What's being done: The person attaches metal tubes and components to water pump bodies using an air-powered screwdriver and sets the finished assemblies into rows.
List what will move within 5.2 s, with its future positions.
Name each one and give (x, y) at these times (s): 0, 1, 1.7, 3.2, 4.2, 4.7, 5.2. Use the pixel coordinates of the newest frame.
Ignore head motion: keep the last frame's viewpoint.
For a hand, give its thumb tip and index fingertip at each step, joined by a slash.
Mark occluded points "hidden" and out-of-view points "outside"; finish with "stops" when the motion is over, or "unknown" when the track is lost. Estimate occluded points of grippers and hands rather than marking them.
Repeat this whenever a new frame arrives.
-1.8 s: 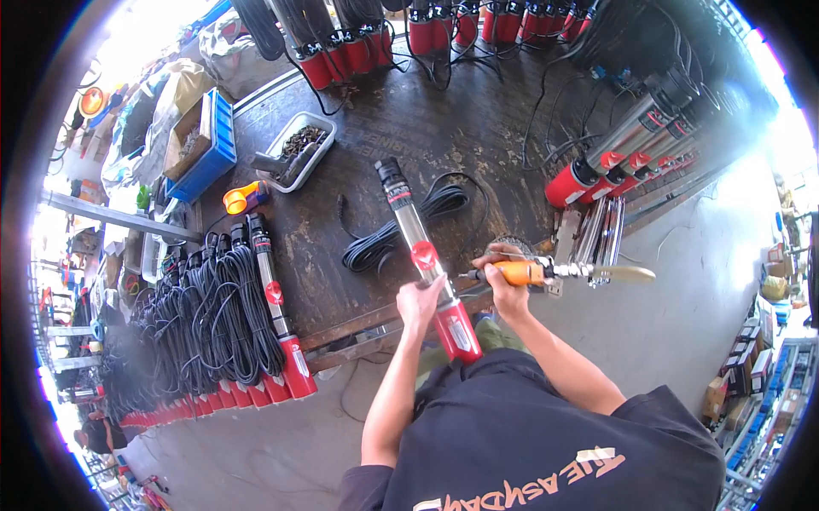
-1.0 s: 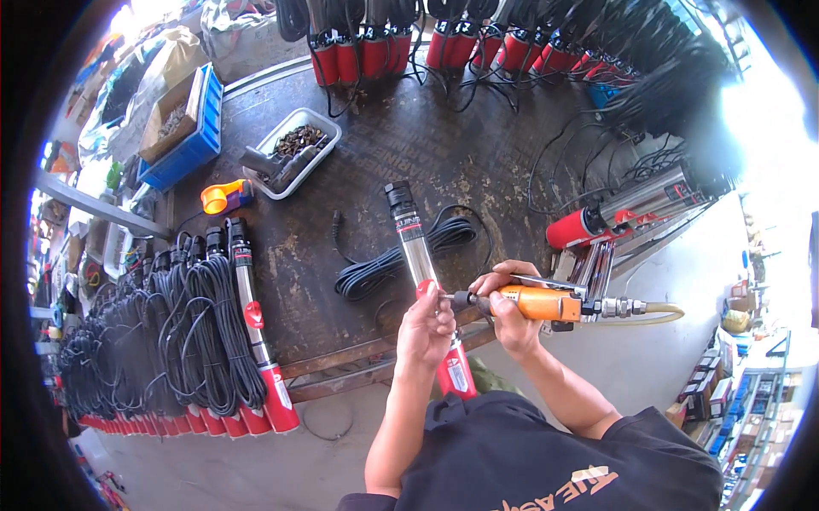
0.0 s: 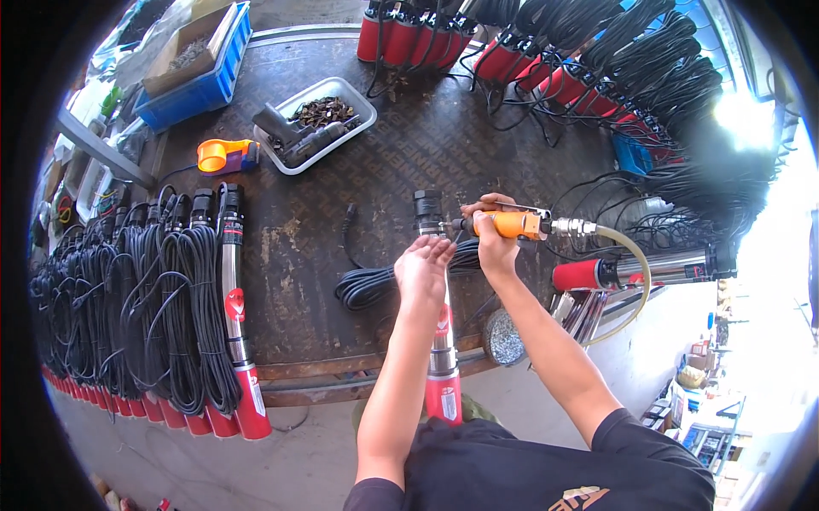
red and steel water pump: (442, 313) (442, 313) (442, 313) (447, 307) (354, 322) (372, 336) (388, 332)
orange air screwdriver: (509, 225) (526, 231) (511, 210) (485, 187) (517, 337) stops
left hand: (424, 244)/(426, 234) (438, 232)/(445, 235) (437, 220)/(444, 219) (465, 339)/(426, 315) (381, 351)/(344, 334) (401, 362)/(378, 350) (425, 354)/(386, 345)
right hand: (479, 213)/(485, 197) (497, 221)/(502, 202) (479, 203)/(485, 186) (454, 192)/(460, 182) (441, 315)/(420, 329) (430, 424)/(437, 389) (542, 370)/(539, 366)

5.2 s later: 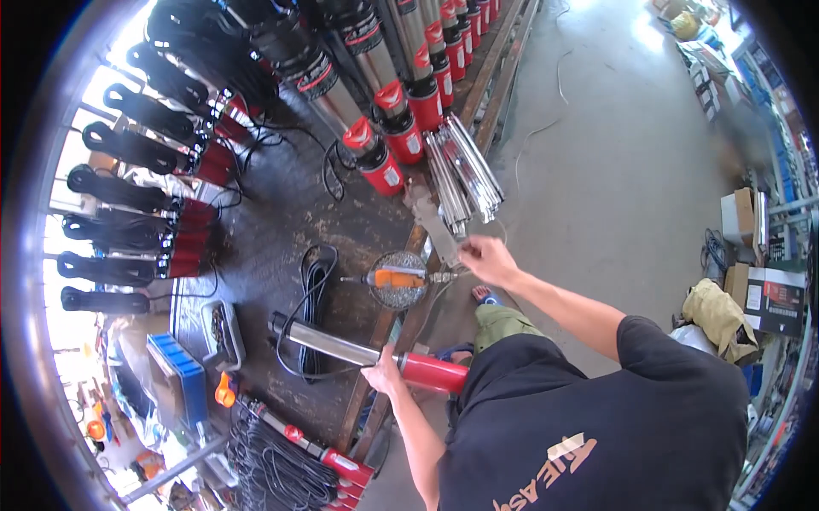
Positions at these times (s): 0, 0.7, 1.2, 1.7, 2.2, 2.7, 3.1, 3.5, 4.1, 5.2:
red and steel water pump: (365, 355) (353, 353) (353, 353) (353, 353) (357, 346) (369, 336) (367, 329) (363, 335) (350, 338) (379, 337)
shiny metal guard strip: hidden (426, 223) (361, 350) (389, 348) (317, 271) (278, 307) (277, 310) (328, 329) (322, 335) (337, 330)
left hand: (389, 345)/(373, 362) (420, 339)/(392, 328) (346, 356)/(332, 356) (358, 334)/(354, 339) (286, 279)/(285, 284) (281, 306)/(281, 301) (270, 297)/(280, 295) (270, 300)/(279, 300) (275, 310)/(279, 308) (318, 322)/(297, 332)
right hand: (462, 256)/(464, 253) (429, 233)/(424, 239) (363, 373)/(359, 357) (352, 341)/(355, 325) (296, 261)/(302, 273) (301, 327)/(306, 310) (298, 325)/(299, 309) (334, 333)/(330, 318) (331, 346)/(318, 329) (418, 281)/(416, 281)

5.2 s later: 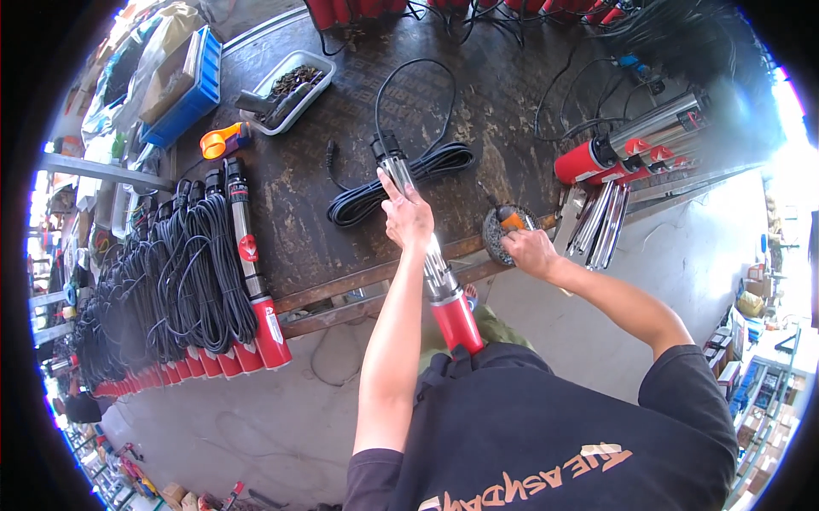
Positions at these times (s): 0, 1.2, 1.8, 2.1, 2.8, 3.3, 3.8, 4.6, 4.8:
orange air screwdriver: (514, 225) (514, 225) (514, 225) (523, 236) (529, 186) (443, 115) stops
right hand: (514, 250)/(512, 249) (397, 145)/(393, 142) (409, 162)/(413, 157) (508, 209)/(494, 214) (532, 167)/(532, 142) (419, 116)/(424, 105) (420, 118)/(428, 106) (428, 116)/(434, 107) (429, 113)/(435, 106)

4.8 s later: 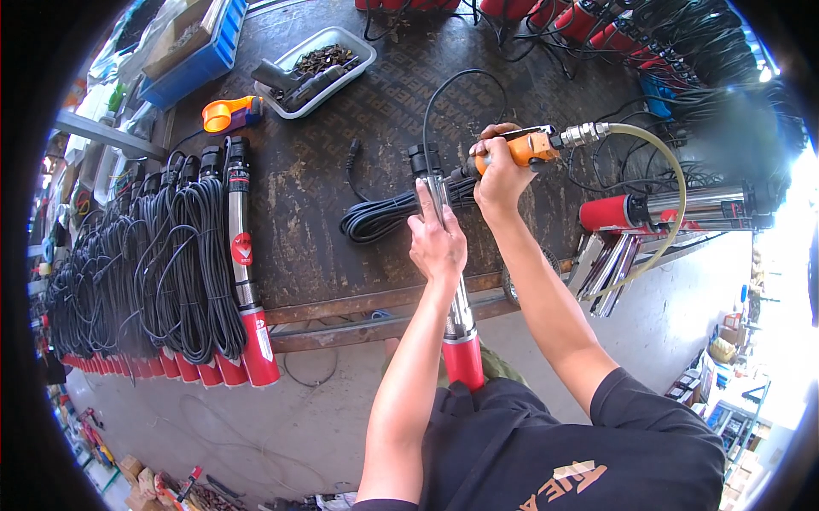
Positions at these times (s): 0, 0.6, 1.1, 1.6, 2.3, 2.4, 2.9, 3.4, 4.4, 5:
orange air screwdriver: (520, 151) (520, 147) (519, 146) (512, 156) (511, 152) (511, 152) (509, 154) (494, 149) (643, 318) (675, 390)
shiny metal guard strip: (445, 233) (447, 232) (447, 232) (449, 231) (448, 231) (448, 232) (456, 231) (458, 231) (458, 240) (447, 251)
left hand: (446, 212)/(416, 185) (447, 209)/(416, 185) (448, 211)/(418, 185) (448, 212)/(418, 185) (449, 211)/(419, 184) (449, 210)/(419, 183) (456, 208)/(428, 182) (459, 208)/(431, 179) (468, 207)/(444, 190) (533, 264)/(521, 269)
right hand: (487, 139)/(496, 133) (492, 133)/(499, 129) (491, 136)/(498, 130) (477, 144)/(493, 131) (471, 140)/(475, 140) (472, 138)/(475, 138) (471, 139)/(476, 126) (465, 140)/(467, 125) (591, 232)/(606, 221) (647, 351)/(658, 346)

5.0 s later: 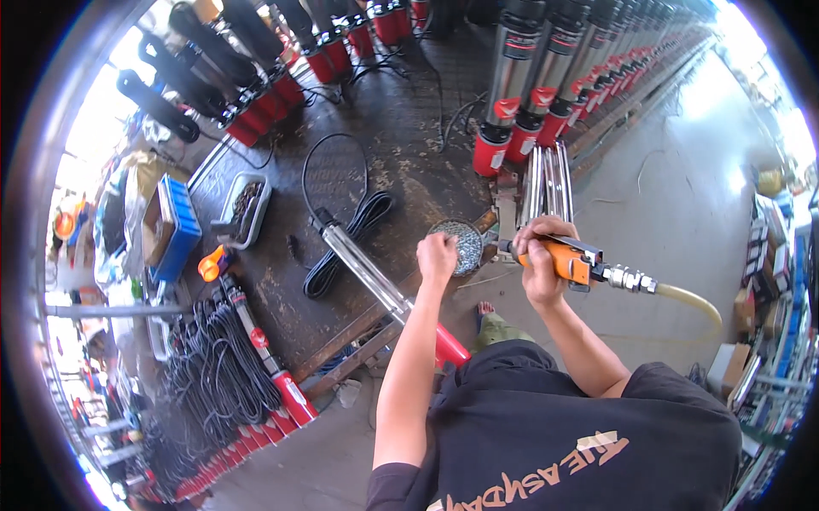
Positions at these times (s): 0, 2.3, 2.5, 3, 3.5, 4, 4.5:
orange air screwdriver: (561, 261) (444, 278) (440, 276) (470, 277) (449, 291) (436, 279) (454, 283)
left hand: (453, 237)/(449, 247) (404, 325)/(404, 316) (394, 326)/(400, 321) (410, 310)/(418, 309) (406, 307)/(414, 307) (422, 304)/(421, 321) (419, 303)/(415, 323)
right hand: (534, 242)/(542, 230) (412, 285)/(413, 277) (411, 284)/(409, 275) (441, 284)/(438, 268) (417, 300)/(415, 288) (402, 296)/(398, 291) (417, 292)/(408, 272)

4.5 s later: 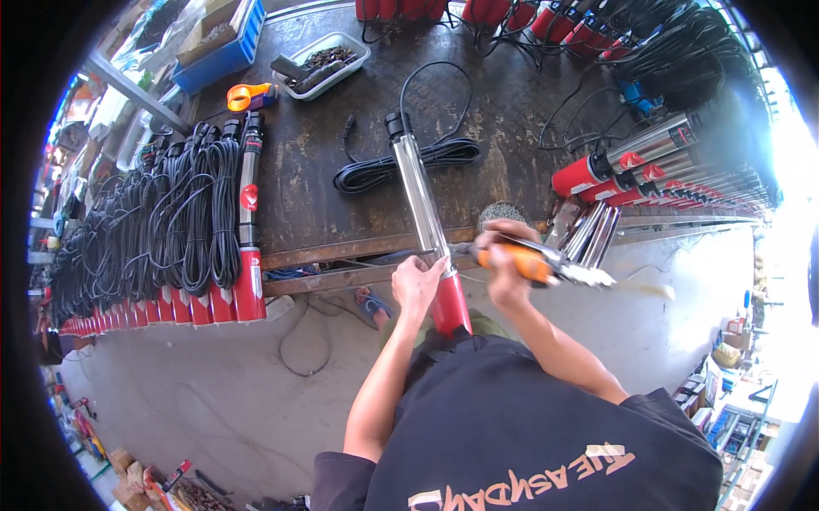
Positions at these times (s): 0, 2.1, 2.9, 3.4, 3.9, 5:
red and steel water pump: (427, 225) (277, 195) stops
coiled black power cable: (404, 165) (245, 121) (252, 181) stops
orange air screwdriver: (520, 262) hidden (519, 234) stops
red and steel water pump: (623, 155) (623, 155) (623, 155) (623, 155) (617, 142) (417, 267)
left hand: (445, 260)/(426, 277) (263, 178)/(293, 164) (302, 260)/(305, 260) (719, 127)/(716, 93) (707, 132)/(699, 86) (519, 462)/(551, 446)
right hand: (495, 249)/(502, 225) (301, 115)/(253, 110) (464, 204)/(479, 195) (561, 225)/(588, 223) (532, 239)/(534, 229) (699, 35)/(719, 34)

